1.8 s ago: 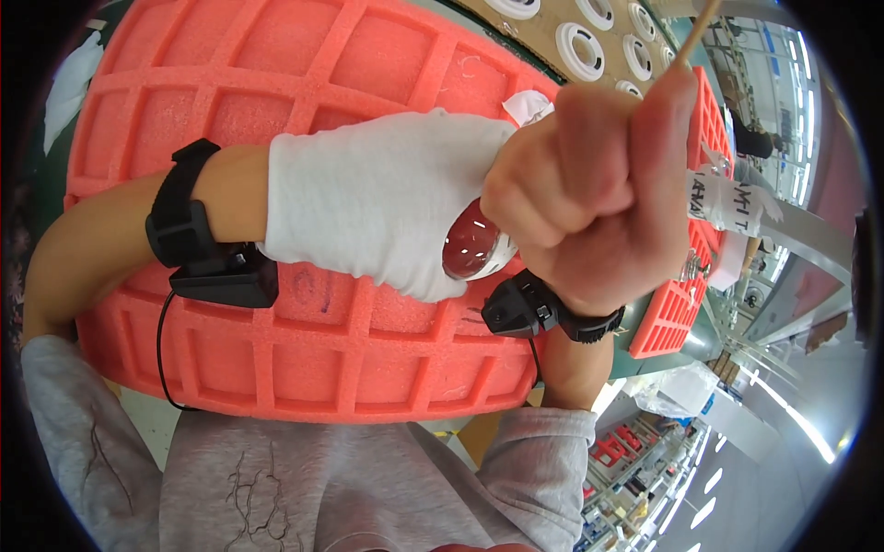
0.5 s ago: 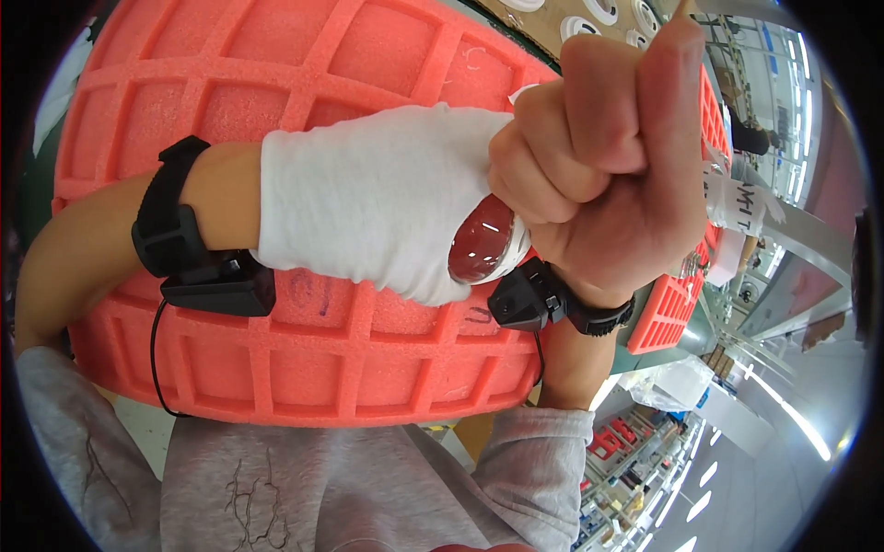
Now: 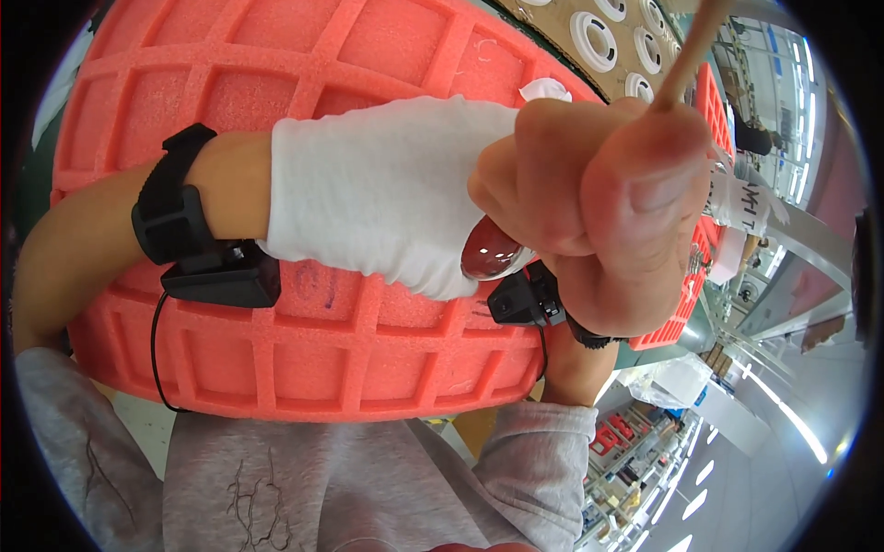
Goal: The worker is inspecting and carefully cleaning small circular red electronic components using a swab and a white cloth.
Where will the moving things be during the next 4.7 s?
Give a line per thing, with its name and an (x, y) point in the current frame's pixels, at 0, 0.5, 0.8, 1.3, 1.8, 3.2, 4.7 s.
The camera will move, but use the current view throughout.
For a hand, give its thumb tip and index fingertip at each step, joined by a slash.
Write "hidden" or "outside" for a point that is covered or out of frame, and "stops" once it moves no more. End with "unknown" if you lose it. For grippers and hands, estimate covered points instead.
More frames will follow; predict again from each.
white round component with clear dome: (495, 251) (499, 235) (492, 248) (488, 254) (492, 233) (487, 239) (489, 253)
thin wooden swab stick: (687, 62) (726, 36) (716, 72) (704, 103) (769, 99) (718, 69) (598, 127)
left hand: (468, 263)/(467, 225) (490, 253)/(487, 231) (482, 270)/(492, 224) (477, 272)/(482, 225) (481, 266)/(480, 221) (470, 279)/(483, 235) (471, 292)/(497, 232)
right hand: (733, 97)/(616, 226) (725, 78)/(638, 181) (719, 59)/(626, 179) (728, 110)/(635, 212) (752, 133)/(655, 198) (729, 102)/(616, 209) (629, 264)/(545, 259)

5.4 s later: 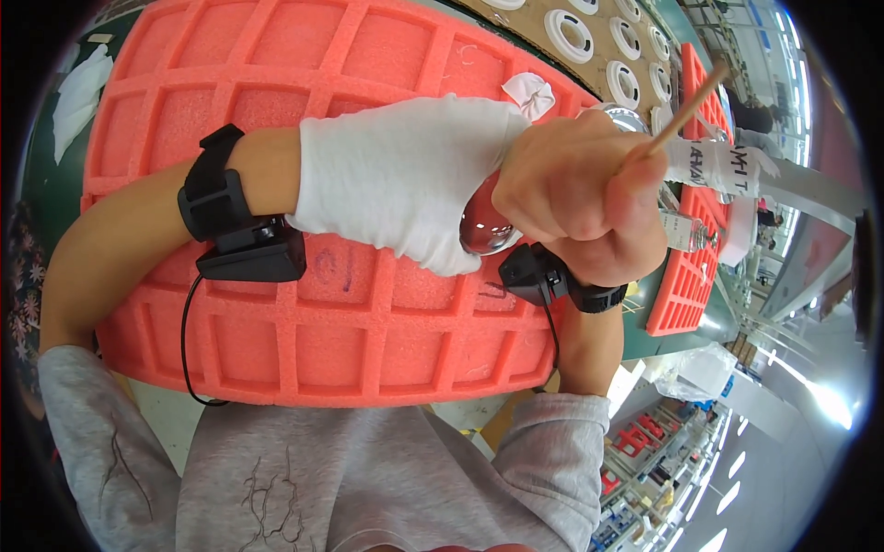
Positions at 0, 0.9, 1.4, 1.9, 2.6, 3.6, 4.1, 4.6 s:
white round component with clear dome: (488, 221) (484, 201) (480, 181) (467, 199) (471, 197) (452, 223) (466, 197) (469, 197)
thin wooden swab stick: (680, 117) (684, 72) (704, 98) (719, 161) (722, 139) (584, 55) (712, 79) (737, 113)
left hand: (476, 249)/(504, 187) (479, 247)/(502, 171) (506, 227)/(505, 172) (456, 255)/(491, 170) (459, 234)/(497, 160) (468, 248)/(488, 176) (468, 248)/(488, 173) (469, 242)/(495, 167)
right hand: (683, 162)/(588, 229) (691, 87)/(629, 159) (714, 110)/(645, 180) (743, 174)/(622, 223) (732, 157)/(627, 210) (671, 88)/(561, 195) (699, 108)/(608, 177) (730, 149)/(617, 195)

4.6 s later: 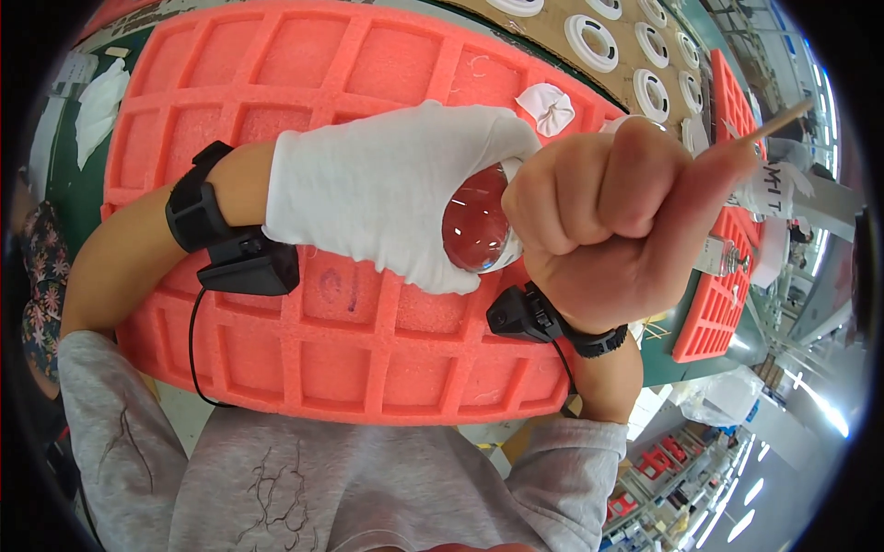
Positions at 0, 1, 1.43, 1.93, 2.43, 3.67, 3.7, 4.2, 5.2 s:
thin wooden swab stick: (771, 127) (743, 106) (745, 142) (759, 155) (765, 210) (754, 242) (753, 243) (684, 259) (535, 213)
left hand: (477, 269)/(509, 188) (474, 269)/(506, 186) (476, 271)/(521, 196) (476, 272)/(513, 191) (478, 271)/(531, 188) (474, 265)/(519, 196) (473, 264)/(518, 195) (475, 274)/(518, 215) (476, 258)/(515, 198)
right hand: (763, 172)/(633, 226) (731, 121)/(643, 195) (740, 147)/(627, 228) (746, 208)/(606, 259) (755, 214)/(624, 264) (763, 269)/(611, 275) (763, 259)/(611, 271) (697, 334)/(639, 291) (512, 261)/(531, 265)

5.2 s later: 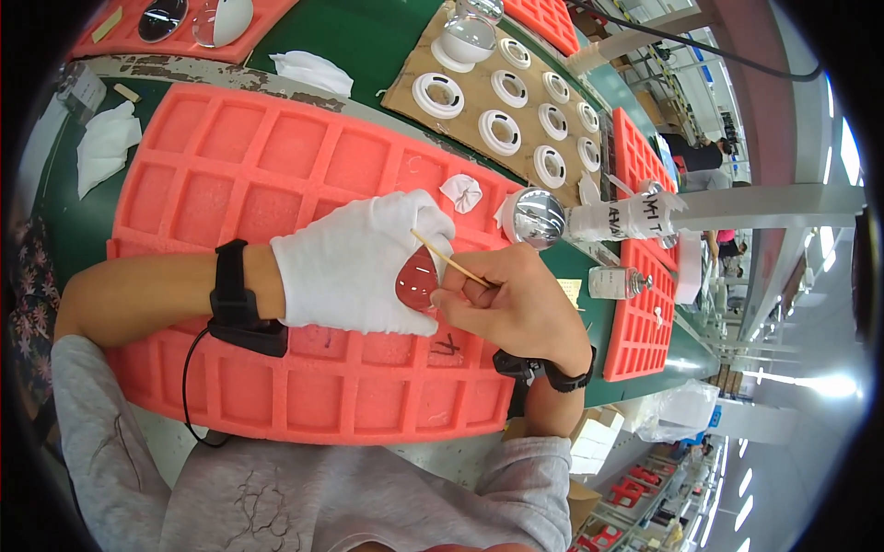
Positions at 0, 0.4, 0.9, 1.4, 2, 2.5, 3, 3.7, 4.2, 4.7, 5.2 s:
white round component with clear dome: (421, 276) (427, 270) (442, 281) (461, 292) (465, 293) hidden hidden (444, 265) (430, 267) (432, 272) (431, 276)
thin wooden swab stick: (456, 265) (476, 245) (496, 272) (522, 286) (516, 275) (517, 276) (540, 323) (572, 399) (521, 380) (472, 317) (445, 311)
left hand: (418, 301)/(442, 256) (417, 303)/(445, 254) (424, 288)/(451, 246) (428, 285)/(444, 250) (434, 283)/(446, 250) (454, 270)/(467, 233) (437, 256)/(455, 223) (426, 300)/(453, 247) (422, 314)/(454, 250) (420, 311)/(458, 249) (420, 300)/(455, 251)
right hand: (443, 299)/(456, 300) (443, 293)/(460, 300) (450, 302)/(465, 317) (467, 308)/(478, 322) (472, 300)/(481, 322) (489, 293)/(497, 315) (504, 289)/(516, 313) (535, 397)/(534, 433) (461, 412)/(473, 407) (478, 333)/(454, 329) (453, 325)/(439, 331)

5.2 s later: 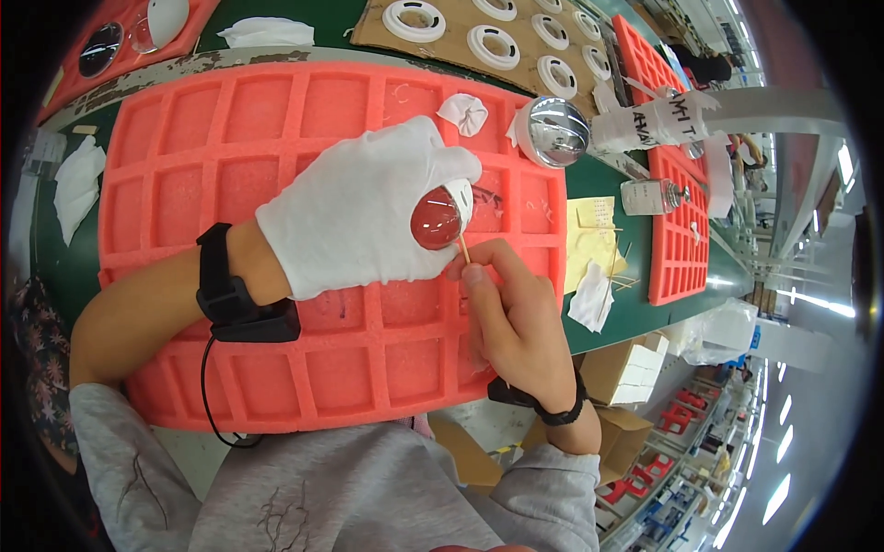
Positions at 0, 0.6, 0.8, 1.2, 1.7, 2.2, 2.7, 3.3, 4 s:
thin wooden swab stick: (466, 253) (460, 234) (458, 230) (532, 312) (550, 298) (564, 286) (577, 275) (625, 263) hidden
left hand: (435, 245)/(464, 182) (427, 250)/(464, 183) (424, 252)/(465, 185) (430, 253)/(467, 185) (439, 263)/(459, 177) (424, 267)/(458, 168) (426, 266)/(466, 190) (418, 256)/(461, 184) (432, 234)/(476, 157)
right hand: (478, 268)/(463, 277) (467, 234)/(449, 277) (463, 230)/(448, 279) (506, 216)/(485, 262) (709, 152)/(653, 136) (633, 308)/(601, 306) (534, 349)/(530, 312) (596, 322)/(591, 296) (644, 393)/(632, 370)

